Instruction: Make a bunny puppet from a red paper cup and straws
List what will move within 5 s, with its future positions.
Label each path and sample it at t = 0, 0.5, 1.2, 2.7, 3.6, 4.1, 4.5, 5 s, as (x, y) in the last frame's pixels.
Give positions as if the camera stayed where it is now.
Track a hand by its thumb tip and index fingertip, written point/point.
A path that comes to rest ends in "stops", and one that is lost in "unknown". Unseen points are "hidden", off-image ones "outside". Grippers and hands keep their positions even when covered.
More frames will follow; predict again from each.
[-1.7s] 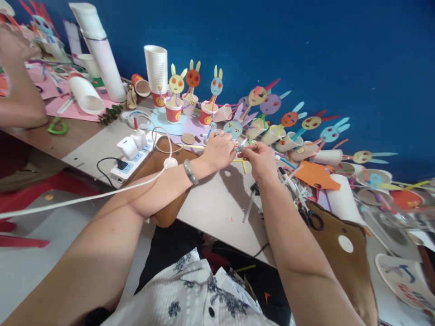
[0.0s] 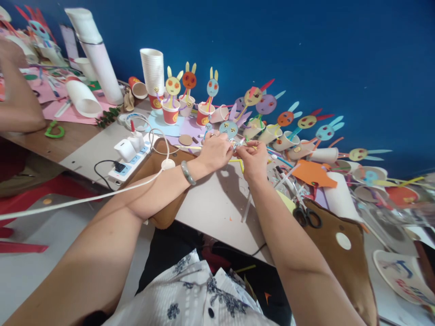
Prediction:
right hand: (236, 148)/(250, 143) (234, 149)/(247, 144) (230, 147)/(240, 152) stops

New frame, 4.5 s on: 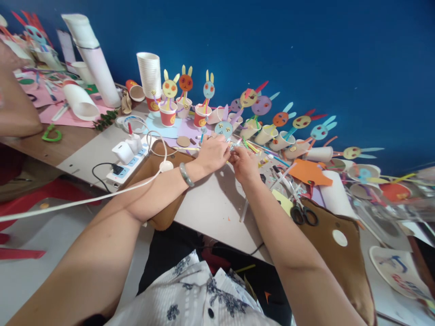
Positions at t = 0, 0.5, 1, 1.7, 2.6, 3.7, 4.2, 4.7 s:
right hand: (230, 144)/(236, 151) (232, 144)/(236, 150) (231, 147)/(237, 154) (230, 147)/(239, 152) (230, 145)/(235, 151) (227, 149)/(234, 153) (246, 138)/(243, 146) (249, 144)/(257, 144)

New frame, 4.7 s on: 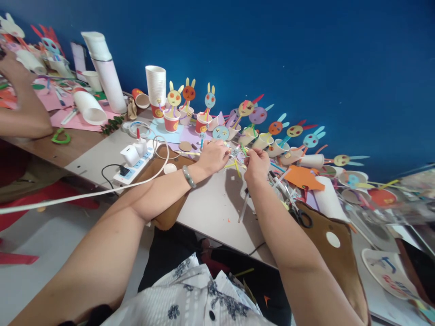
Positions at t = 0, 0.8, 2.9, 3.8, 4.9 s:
red cup puppet with blue bunny face and purple ears: (216, 139) (217, 140) (216, 151) (248, 156) (254, 168)
left hand: (229, 153)/(225, 157) (227, 154)/(225, 157) (214, 119)/(216, 131) (235, 166)/(247, 156) (252, 187)/(255, 166)
right hand: (247, 150)/(254, 150) (296, 157)/(306, 157) (205, 163)/(214, 157) (244, 164)/(248, 161) (240, 177)/(251, 159)

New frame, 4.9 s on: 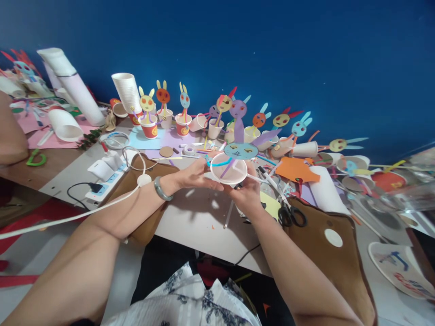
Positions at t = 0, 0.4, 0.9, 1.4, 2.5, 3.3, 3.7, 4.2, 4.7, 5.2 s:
red cup puppet with blue bunny face and purple ears: (230, 168) (236, 168) (229, 161) (220, 147) (193, 131) (226, 166) (229, 174) (229, 177) stops
left hand: (226, 190)/(230, 167) (224, 184)/(229, 176) (228, 184)/(233, 168) (225, 170)/(223, 156) (206, 143)/(197, 136) (223, 182)/(226, 162) (222, 188)/(228, 168) (223, 190)/(230, 177) (224, 192)/(233, 176) (225, 194)/(234, 178)
right hand: (216, 179)/(228, 158) (223, 178)/(229, 165) (222, 182)/(226, 165) (263, 160)/(271, 151) (248, 160)/(250, 154) (238, 172)/(247, 160) (230, 177)/(232, 173) (232, 175)/(234, 178) (227, 176)/(230, 169) (226, 177)/(229, 172)

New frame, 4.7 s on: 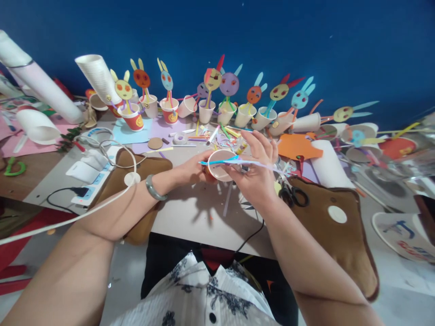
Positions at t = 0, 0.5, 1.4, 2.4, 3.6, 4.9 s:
red cup puppet with blue bunny face and purple ears: (223, 165) (223, 165) (224, 167) (223, 159) (228, 167) (221, 147)
left hand: (218, 181)/(228, 162) (221, 183)/(229, 164) (223, 182)/(228, 164) (218, 177)/(220, 171) (218, 189)/(218, 184) (220, 174)/(224, 160)
right hand: (221, 163)/(224, 155) (221, 163)/(224, 158) (221, 166)/(224, 164) (227, 160)/(231, 150) (231, 154)/(230, 150) (213, 161)/(214, 150)

